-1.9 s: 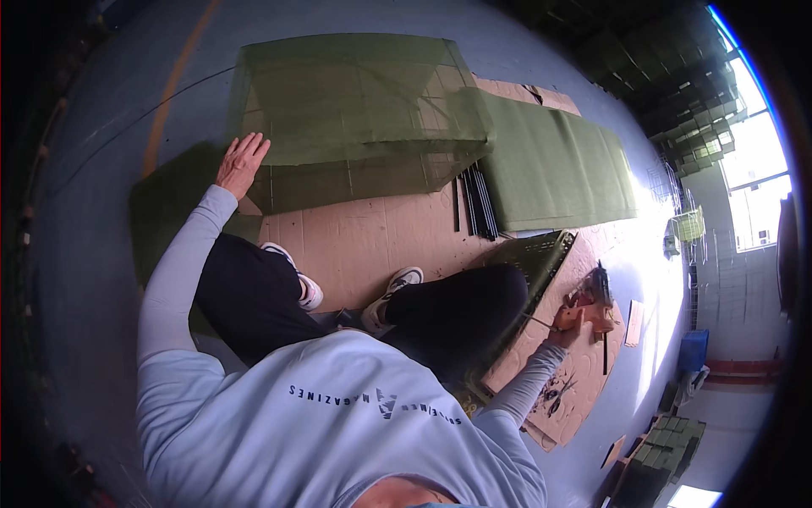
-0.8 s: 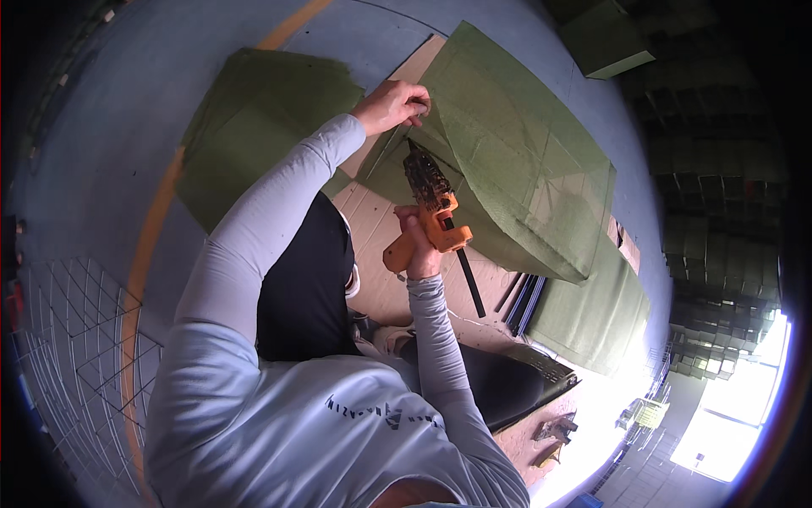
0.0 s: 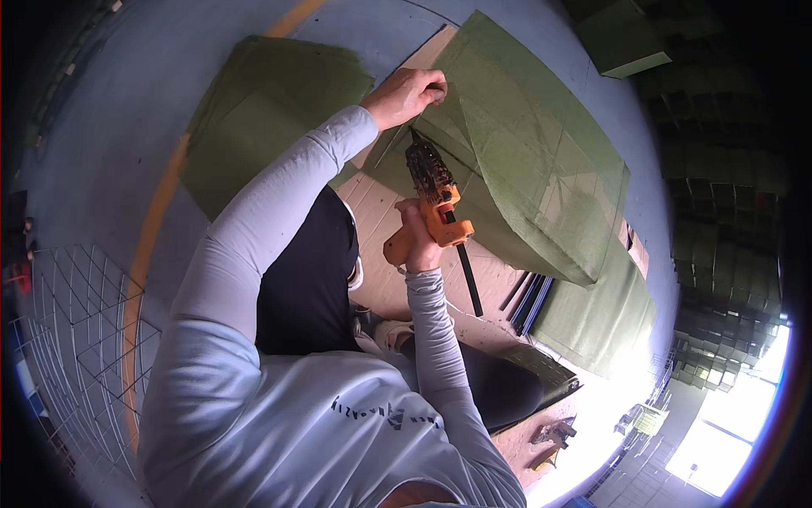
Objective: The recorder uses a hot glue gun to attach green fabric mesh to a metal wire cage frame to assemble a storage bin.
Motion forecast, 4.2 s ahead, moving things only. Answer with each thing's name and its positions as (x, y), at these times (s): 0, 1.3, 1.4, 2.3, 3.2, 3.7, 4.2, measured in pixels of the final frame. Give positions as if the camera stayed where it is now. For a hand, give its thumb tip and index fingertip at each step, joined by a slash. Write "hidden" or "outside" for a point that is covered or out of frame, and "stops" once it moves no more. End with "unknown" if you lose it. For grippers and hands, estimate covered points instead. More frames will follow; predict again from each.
orange hot glue gun: (436, 203) (442, 208) (443, 209) (448, 211) (455, 222) (461, 227) (455, 220)
right hand: (409, 212)/(408, 204) (416, 214)/(411, 213) (419, 214)/(413, 213) (422, 216)/(422, 208) (432, 226)/(430, 218) (437, 230)/(438, 223) (432, 223)/(431, 217)

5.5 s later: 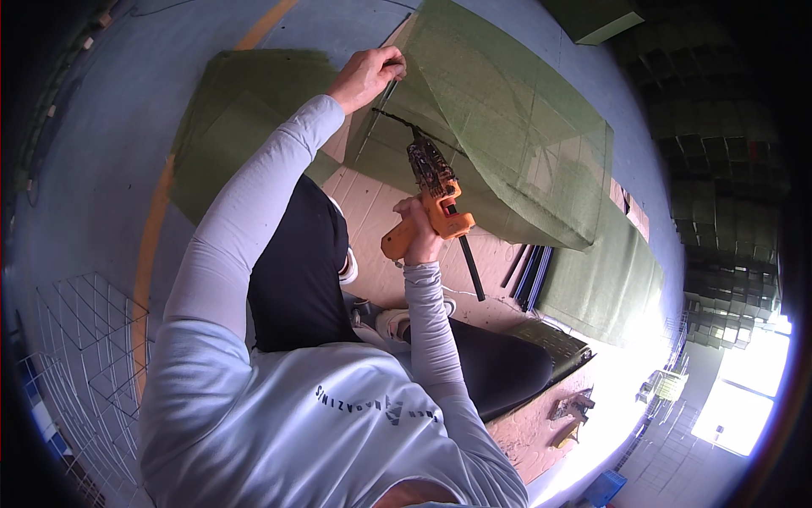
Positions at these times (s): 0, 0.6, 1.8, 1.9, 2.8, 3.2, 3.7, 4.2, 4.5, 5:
orange hot glue gun: (438, 197) (446, 203) (453, 210) (447, 204) (441, 200) (463, 216) (475, 225) (486, 234) (495, 240) (502, 244)
left hand: (397, 68)/(399, 68) (398, 67)/(397, 67) (399, 65)/(396, 66) (399, 65)/(397, 66) (400, 65)/(400, 67) (404, 61)/(403, 61) (405, 60)/(404, 60) (407, 59)/(407, 59) (414, 55)/(413, 56) (422, 48)/(419, 52)
right hand: (415, 204)/(413, 198) (424, 209)/(422, 202) (430, 214)/(432, 205) (424, 210)/(426, 201) (417, 207)/(417, 202) (440, 219)/(441, 213) (452, 226)/(452, 221) (461, 234)/(462, 228) (475, 237)/(468, 236) (483, 241)/(475, 240)

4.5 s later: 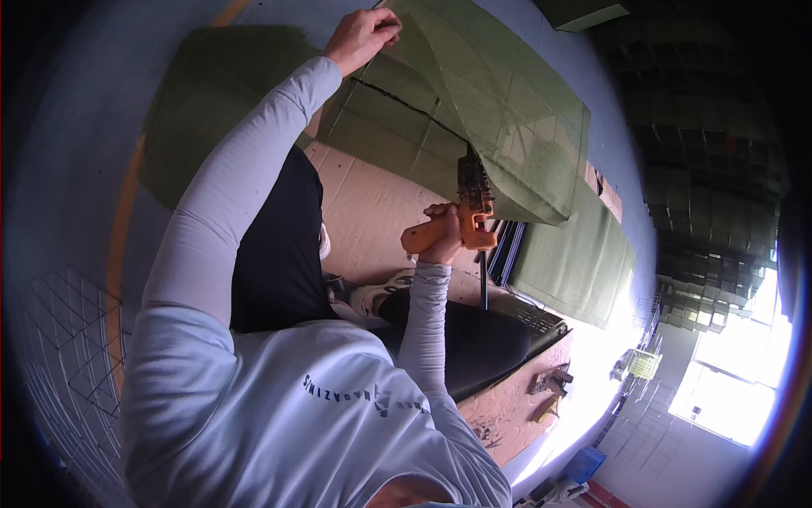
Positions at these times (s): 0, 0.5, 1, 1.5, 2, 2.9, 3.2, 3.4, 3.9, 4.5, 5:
orange hot glue gun: (472, 212) (475, 216) (471, 213) (467, 208) (463, 206) (456, 200) (452, 198) (452, 198) (442, 188) (457, 200) (466, 208)
right hand: (451, 209)/(444, 208) (459, 213)/(451, 212) (452, 209)/(443, 210) (444, 207)/(438, 209) (442, 204)/(435, 205) (430, 200)/(432, 195) (429, 198)/(423, 200) (429, 198)/(423, 199) (419, 189)/(421, 185) (435, 199)/(426, 202) (444, 205)/(438, 207)

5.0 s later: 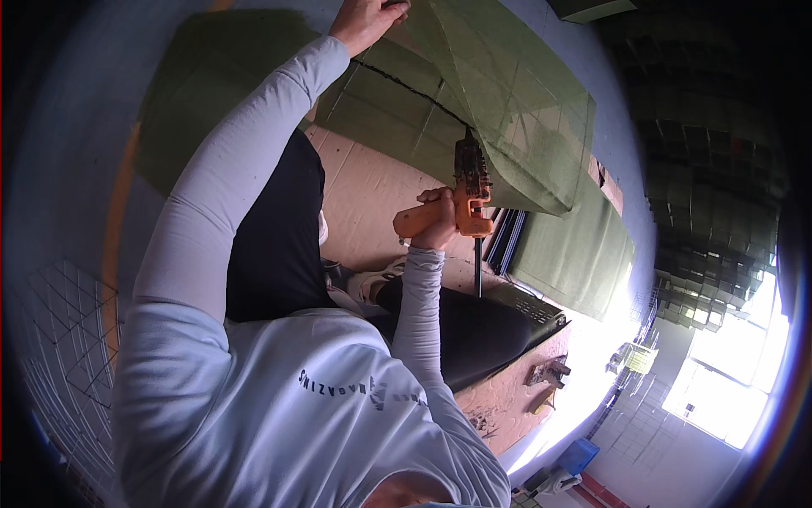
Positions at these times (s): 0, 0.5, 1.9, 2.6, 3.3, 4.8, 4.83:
orange hot glue gun: (469, 197) (475, 203) (527, 395) (530, 380) (541, 384) stops
green mesh cage cover: (500, 94) (498, 95) (486, 88) (491, 103) (493, 76) (460, 60) (459, 56)
left hand: (403, 4)/(401, 7) (402, 5)/(400, 8) (314, 17)/(323, 13) (335, 36)/(342, 32) (365, 30)/(366, 24) (360, 68)/(361, 68) (360, 67)/(360, 66)
right hand: (446, 192)/(440, 194) (452, 197)/(443, 198) (537, 392)/(535, 387) (535, 377)/(521, 379) (388, 51)/(397, 45) (373, 91)/(376, 89) (373, 90)/(376, 88)

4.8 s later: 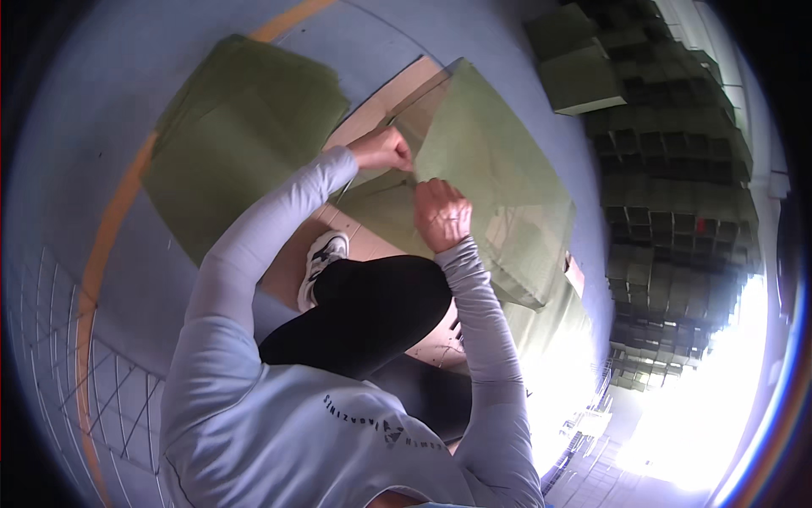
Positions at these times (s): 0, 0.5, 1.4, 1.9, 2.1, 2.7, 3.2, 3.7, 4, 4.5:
left hand: (405, 169)/(402, 166) (405, 170)/(401, 166) (403, 164)/(406, 163) (405, 166)/(412, 169) (416, 149)/(408, 162) (404, 178)/(382, 185) (417, 135)/(411, 142) (417, 128)/(425, 130) (442, 132)/(440, 129) (436, 115)/(433, 127)
right hand: (419, 200)/(423, 200) (417, 200)/(421, 200) (403, 203)/(405, 202) (398, 199)/(399, 199) (395, 197)/(396, 198) (390, 196)/(393, 193) (391, 201)/(394, 199) (395, 200)/(398, 198) (396, 204)/(398, 203) (387, 205)/(390, 203)

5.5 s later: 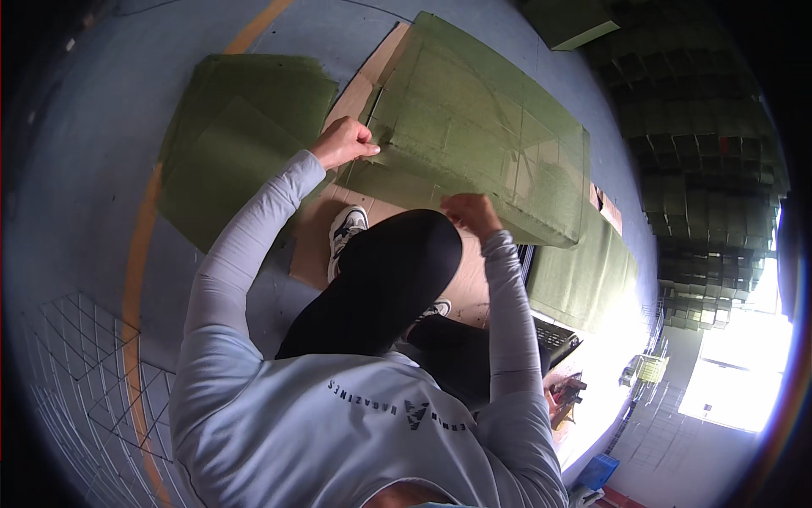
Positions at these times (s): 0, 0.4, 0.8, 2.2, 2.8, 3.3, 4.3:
left hand: (375, 149)/(357, 155) (368, 151)/(348, 157) (364, 151)/(346, 158) (357, 145)/(346, 150) (356, 144)/(345, 153) (353, 141)/(346, 141) (379, 166)/(401, 132)
right hand: (438, 195)/(437, 202) (386, 164)/(381, 162) (368, 157)/(373, 151) (363, 149)/(360, 155) (364, 149)/(359, 154) (368, 153)/(363, 164) (370, 152)/(365, 161)

